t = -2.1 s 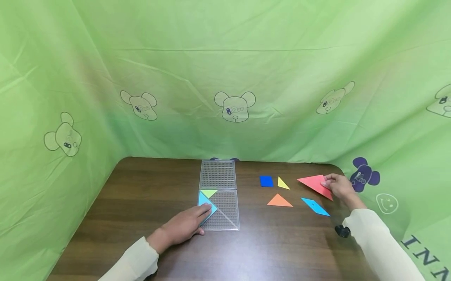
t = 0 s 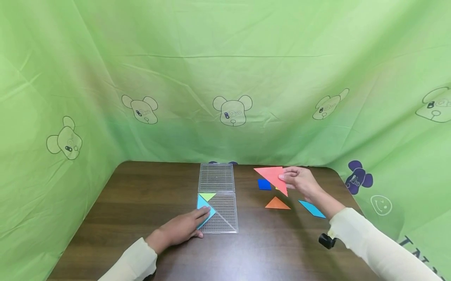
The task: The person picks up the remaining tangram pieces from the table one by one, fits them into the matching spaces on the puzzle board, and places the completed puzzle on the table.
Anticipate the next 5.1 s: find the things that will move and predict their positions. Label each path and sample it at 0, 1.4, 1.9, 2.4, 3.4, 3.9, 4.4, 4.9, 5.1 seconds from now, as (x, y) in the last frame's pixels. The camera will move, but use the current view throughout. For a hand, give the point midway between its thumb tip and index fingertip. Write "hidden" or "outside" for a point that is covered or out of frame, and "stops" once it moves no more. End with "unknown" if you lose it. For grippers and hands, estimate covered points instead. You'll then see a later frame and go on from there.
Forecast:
large red triangle tangram piece: (275, 177) (246, 193) (237, 201) (229, 211) (221, 222) (218, 222) stops
right hand: (286, 175) (254, 190) (245, 198) (235, 207) (227, 218) (223, 218) stops

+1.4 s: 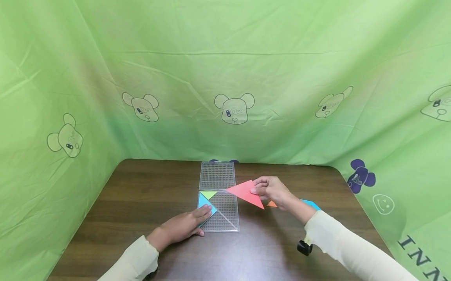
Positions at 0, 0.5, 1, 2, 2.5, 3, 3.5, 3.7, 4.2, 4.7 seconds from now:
large red triangle tangram piece: (247, 192) (239, 200) (231, 210) (222, 221) (220, 221) stops
right hand: (255, 189) (246, 197) (237, 206) (228, 217) (224, 217) stops

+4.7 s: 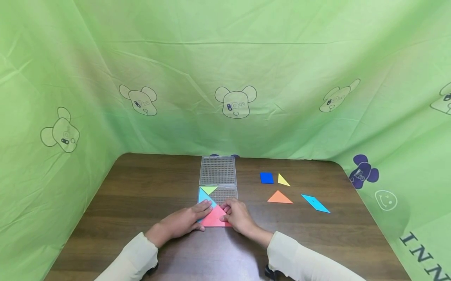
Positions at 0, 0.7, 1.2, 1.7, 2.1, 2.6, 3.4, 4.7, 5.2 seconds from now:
light blue parallelogram tangram piece: (315, 203) (315, 203) (315, 203) (315, 203) (315, 203) (315, 203) (315, 202) (300, 186) (289, 181)
right hand: (225, 216) (225, 216) (226, 216) (235, 212) (272, 198) (308, 196) (319, 203) (305, 182) (295, 176)

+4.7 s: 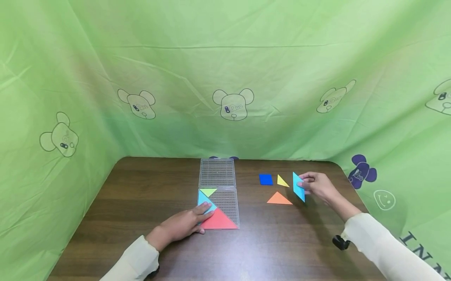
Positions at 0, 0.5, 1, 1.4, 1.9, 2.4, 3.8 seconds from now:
light blue parallelogram tangram piece: (299, 187) (288, 182) (276, 179) (265, 180) (252, 183) (244, 189) (232, 206)
right hand: (304, 182) (293, 177) (281, 174) (270, 176) (256, 179) (246, 183) (233, 200)

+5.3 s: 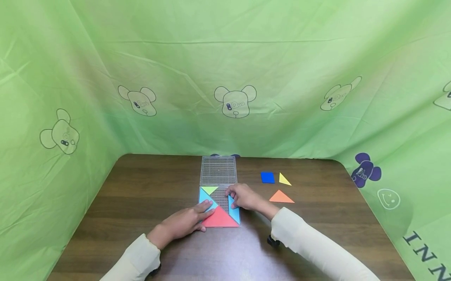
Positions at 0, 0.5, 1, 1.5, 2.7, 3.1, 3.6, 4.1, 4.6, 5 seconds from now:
dark blue square tangram piece: (267, 177) (267, 177) (267, 177) (267, 177) (267, 177) (268, 176) (265, 177) (258, 177) (249, 176) (242, 179)
right hand: (233, 203) (232, 203) (233, 203) (245, 191) (270, 178) (271, 176) (268, 173) (264, 173) (257, 173) (251, 176)

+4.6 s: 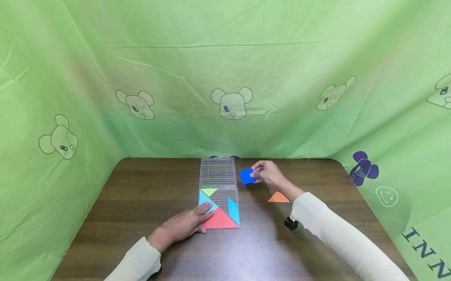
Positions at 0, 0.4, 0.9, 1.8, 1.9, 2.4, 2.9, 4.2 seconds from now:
dark blue square tangram piece: (248, 176) (241, 180) (232, 182) (222, 191) (222, 191) (220, 195) stops
right hand: (256, 174) (250, 177) (240, 179) (228, 187) (227, 187) (224, 190) stops

